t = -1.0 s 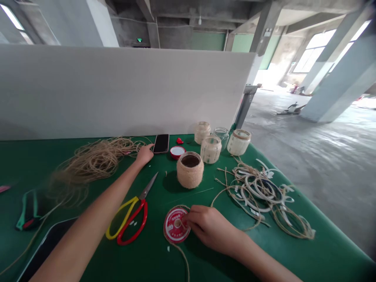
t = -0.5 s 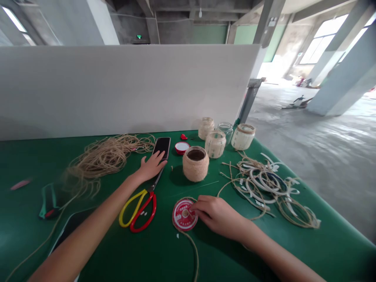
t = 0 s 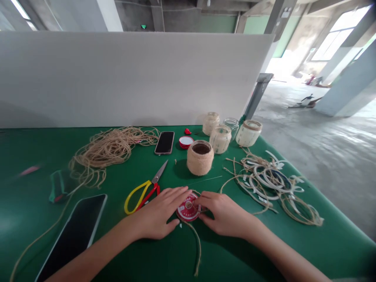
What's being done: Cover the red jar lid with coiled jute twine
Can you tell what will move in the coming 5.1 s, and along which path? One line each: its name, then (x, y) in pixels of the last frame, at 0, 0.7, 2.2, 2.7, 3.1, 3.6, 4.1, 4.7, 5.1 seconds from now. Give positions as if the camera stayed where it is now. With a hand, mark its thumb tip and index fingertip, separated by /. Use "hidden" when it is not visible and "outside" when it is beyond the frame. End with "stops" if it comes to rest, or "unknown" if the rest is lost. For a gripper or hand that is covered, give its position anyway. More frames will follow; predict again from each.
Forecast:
red and white plastic spool: (189, 206) (189, 201) (185, 211) (185, 211) (190, 212) (187, 205) (175, 173) (171, 181) (168, 177)
length of jute twine: (199, 239) (209, 236) (191, 176) (226, 195) (231, 203) (231, 203) (235, 192) (226, 194) (222, 194)
left hand: (178, 222)/(193, 194) (192, 218)/(196, 218) (166, 147)/(165, 149) (208, 172)/(218, 163) (198, 216)/(204, 177) (184, 217)/(194, 185) (174, 184)/(174, 161) (171, 175)/(176, 167) (167, 170)/(170, 164)
right hand: (203, 214)/(196, 209) (201, 211)/(191, 193) (203, 210)/(191, 186) (249, 190)/(238, 177) (280, 179)/(270, 170) (292, 181)/(287, 172) (182, 169)/(179, 169) (183, 175)/(179, 170) (184, 178)/(182, 169)

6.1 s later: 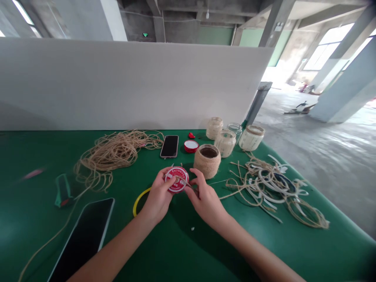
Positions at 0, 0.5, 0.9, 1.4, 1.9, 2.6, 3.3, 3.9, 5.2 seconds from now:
red and white plastic spool: (176, 179) (186, 183) (184, 187) (178, 180) (177, 182) (181, 184) (179, 179) (185, 183) (176, 181)
left hand: (177, 175)/(175, 168) (187, 184)/(184, 172) (187, 184)/(188, 177) (179, 176)/(180, 170) (179, 178)/(179, 172) (184, 180)/(182, 178) (178, 176)/(179, 172) (185, 183)/(186, 174) (176, 177)/(177, 174)
right hand: (188, 188)/(186, 175) (195, 180)/(189, 175) (195, 183)/(191, 171) (196, 184)/(187, 180) (187, 186)/(188, 182) (195, 182)/(192, 170) (189, 185)/(187, 185) (197, 183)/(199, 191) (186, 191)/(184, 189)

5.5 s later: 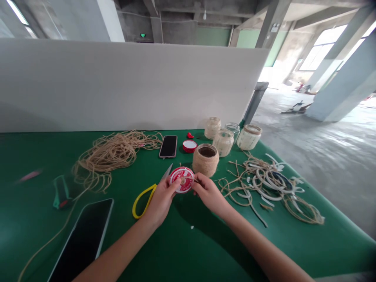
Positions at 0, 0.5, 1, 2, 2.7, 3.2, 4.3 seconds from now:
left hand: (181, 178)/(184, 174) (187, 183)/(187, 175) (176, 174)/(177, 170) (182, 179)/(185, 175) (182, 178)/(183, 172) (177, 179)/(178, 175) (177, 176)/(178, 172)
right hand: (191, 183)/(192, 188) (194, 183)/(187, 179) (191, 186)/(185, 179) (187, 186)/(187, 187) (195, 182)/(190, 173) (186, 189)/(187, 194) (195, 182)/(189, 177)

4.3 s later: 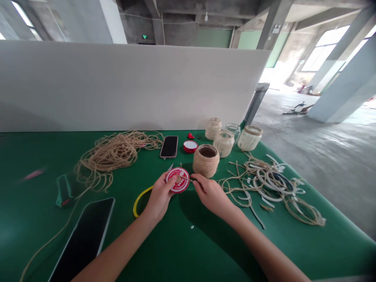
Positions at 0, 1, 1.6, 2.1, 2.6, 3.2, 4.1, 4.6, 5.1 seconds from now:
red and white plastic spool: (178, 180) (182, 181) (183, 186) (176, 181) (178, 183) (186, 188) (177, 180) (181, 181) (186, 186)
left hand: (178, 176)/(178, 172) (179, 177)/(183, 173) (185, 181)/(186, 177) (176, 176)/(177, 172) (178, 177)/(179, 175) (187, 183)/(187, 178) (175, 175)/(176, 174) (178, 178)/(180, 177) (187, 185)/(187, 178)
right hand: (195, 182)/(189, 177) (192, 183)/(194, 191) (195, 181)/(190, 175) (193, 186)/(188, 186) (187, 187)/(187, 190) (195, 181)/(190, 181) (188, 191)/(188, 195) (190, 185)/(190, 192) (197, 184)/(197, 187)

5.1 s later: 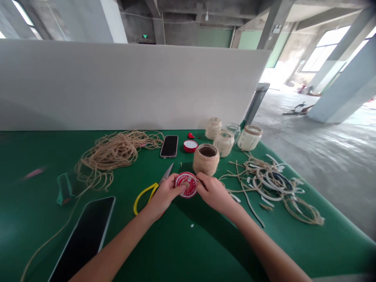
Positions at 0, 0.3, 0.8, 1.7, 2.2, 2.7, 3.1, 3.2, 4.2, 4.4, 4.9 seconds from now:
red and white plastic spool: (186, 185) (181, 180) (175, 179) (181, 181) (184, 186) (177, 179) (173, 180) (172, 180) (178, 182) (174, 179) (171, 180)
length of jute twine: (227, 188) (228, 189) (222, 190) (222, 190) (224, 185) (224, 185) (220, 188) stops
left hand: (187, 184)/(187, 178) (180, 176)/(182, 172) (173, 174)/(176, 173) (178, 179)/(181, 174) (185, 182)/(186, 176) (176, 173)/(178, 170) (172, 173)/(173, 172) (172, 174)/(173, 173) (180, 177)/(182, 174) (174, 173)/(176, 171) (171, 175)/(173, 173)
right hand: (197, 183)/(197, 186) (197, 178)/(194, 177) (189, 188)/(186, 189) (192, 184)/(192, 192) (194, 185)/(197, 190) (196, 180)/(191, 180) (192, 187)/(187, 189) (187, 188)/(183, 190) (190, 185)/(185, 176) (190, 185)/(184, 178) (185, 192)/(181, 192)

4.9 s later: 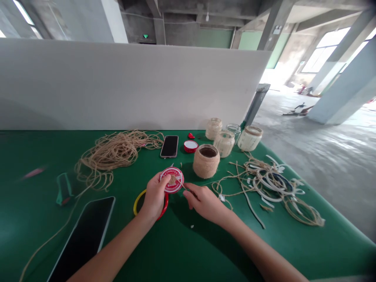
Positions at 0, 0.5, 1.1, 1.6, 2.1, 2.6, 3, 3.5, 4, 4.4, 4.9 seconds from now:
red and white plastic spool: (172, 180) (182, 180) (185, 190) (180, 184) (179, 181) (178, 182) (184, 188) (182, 189) (178, 183) (175, 181) (179, 179)
left hand: (172, 175)/(173, 173) (175, 175)/(182, 174) (186, 183)/(187, 180) (180, 178)/(182, 173) (178, 177)/(176, 177) (176, 177)/(175, 176) (182, 180)/(183, 180) (184, 182)/(186, 180) (179, 176)/(181, 173) (174, 174)/(177, 172) (176, 175)/(180, 172)
right hand: (186, 193)/(181, 193) (191, 183)/(192, 190) (193, 183)/(190, 183) (195, 181)/(190, 175) (193, 182)/(187, 178) (188, 186)/(189, 193) (193, 186)/(195, 192) (193, 183)/(190, 178) (196, 182)/(190, 179) (192, 186)/(186, 180) (189, 185)/(192, 192)

